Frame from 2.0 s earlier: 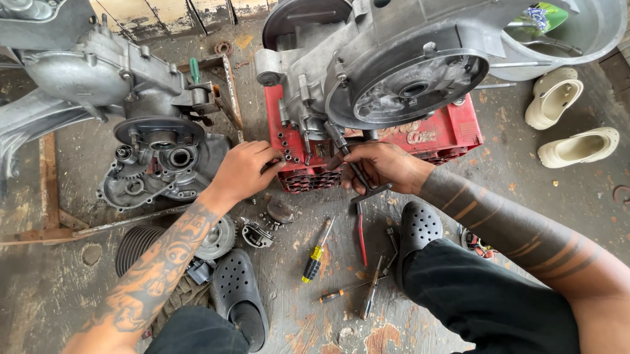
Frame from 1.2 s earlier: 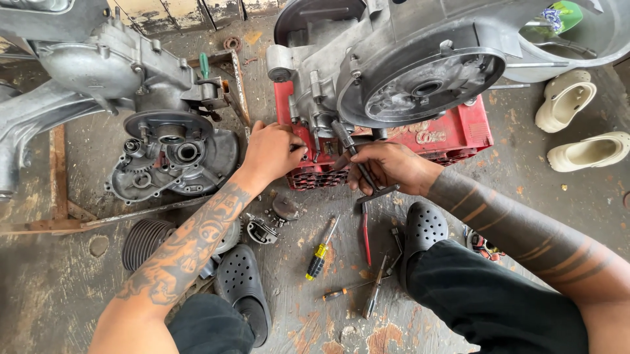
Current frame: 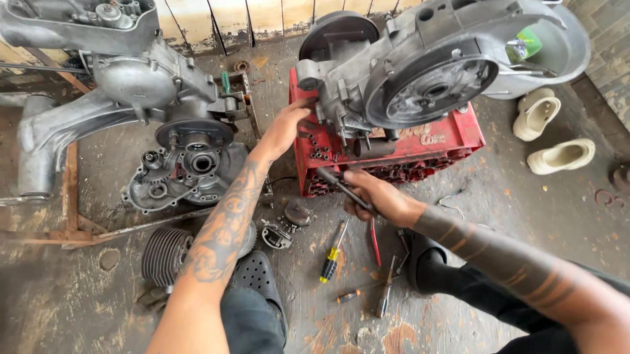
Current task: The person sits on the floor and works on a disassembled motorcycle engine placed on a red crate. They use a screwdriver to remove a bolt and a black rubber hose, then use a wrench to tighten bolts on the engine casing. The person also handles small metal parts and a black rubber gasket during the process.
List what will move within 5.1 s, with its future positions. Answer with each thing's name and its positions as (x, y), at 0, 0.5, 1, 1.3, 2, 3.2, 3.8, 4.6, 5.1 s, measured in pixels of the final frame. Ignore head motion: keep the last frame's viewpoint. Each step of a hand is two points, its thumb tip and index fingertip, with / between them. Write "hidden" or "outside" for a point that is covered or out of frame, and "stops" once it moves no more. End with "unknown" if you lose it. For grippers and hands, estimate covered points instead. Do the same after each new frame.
metal T-handle socket wrench: (348, 192) (322, 187) (326, 163) (324, 155) (326, 152) (321, 148) (331, 156) (336, 153) (332, 159)
left hand: (313, 108)/(317, 101) (302, 109)/(313, 101) (306, 102)/(313, 106) (317, 106)/(315, 106) (317, 106)/(315, 105) (324, 142)/(322, 144) (331, 140)/(325, 144) (306, 117)/(307, 104) (314, 99)/(323, 87)
right hand: (351, 176)/(343, 178) (306, 232)/(324, 165) (328, 179)/(333, 151) (329, 168)/(329, 145) (335, 165)/(336, 154) (305, 188)/(322, 142) (329, 197)/(360, 157) (336, 191)/(329, 176) (333, 196)/(327, 183)

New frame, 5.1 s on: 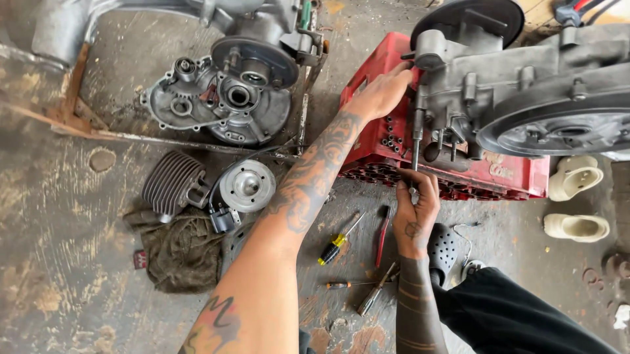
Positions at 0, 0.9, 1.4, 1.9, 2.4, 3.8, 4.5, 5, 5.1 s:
metal T-handle socket wrench: (416, 148) (417, 151) (432, 150) (439, 152) (428, 148) (425, 160) stops
left hand: (412, 73)/(418, 64) (416, 74)/(407, 66) (401, 88)/(401, 76) (395, 126)/(390, 142) (414, 149)/(406, 162) (424, 153)/(408, 159) (429, 155)/(412, 157) (433, 156)/(409, 154) (435, 154)/(411, 151)
right hand: (400, 186)/(400, 171) (401, 182)/(404, 171) (442, 186)/(435, 172) (445, 167)/(430, 157) (432, 166)/(424, 158) (428, 177)/(424, 182) stops

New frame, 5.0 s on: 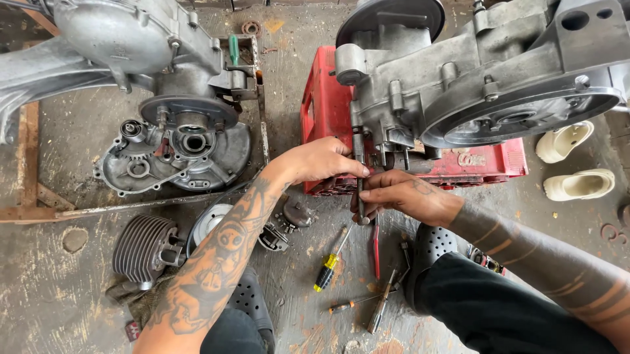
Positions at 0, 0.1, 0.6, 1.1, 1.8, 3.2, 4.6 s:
left hand: (365, 174)/(341, 176) (366, 172)/(342, 174) (361, 168)/(342, 172) (365, 173)/(357, 171) (356, 177)/(354, 162) (356, 171)/(359, 154) (359, 178)/(362, 161)
right hand: (365, 193)/(361, 200) (368, 190)/(363, 197) (360, 188)/(358, 195) (366, 176)/(361, 192) (359, 186)/(359, 199) (356, 188)/(351, 199) (361, 198)/(350, 198)

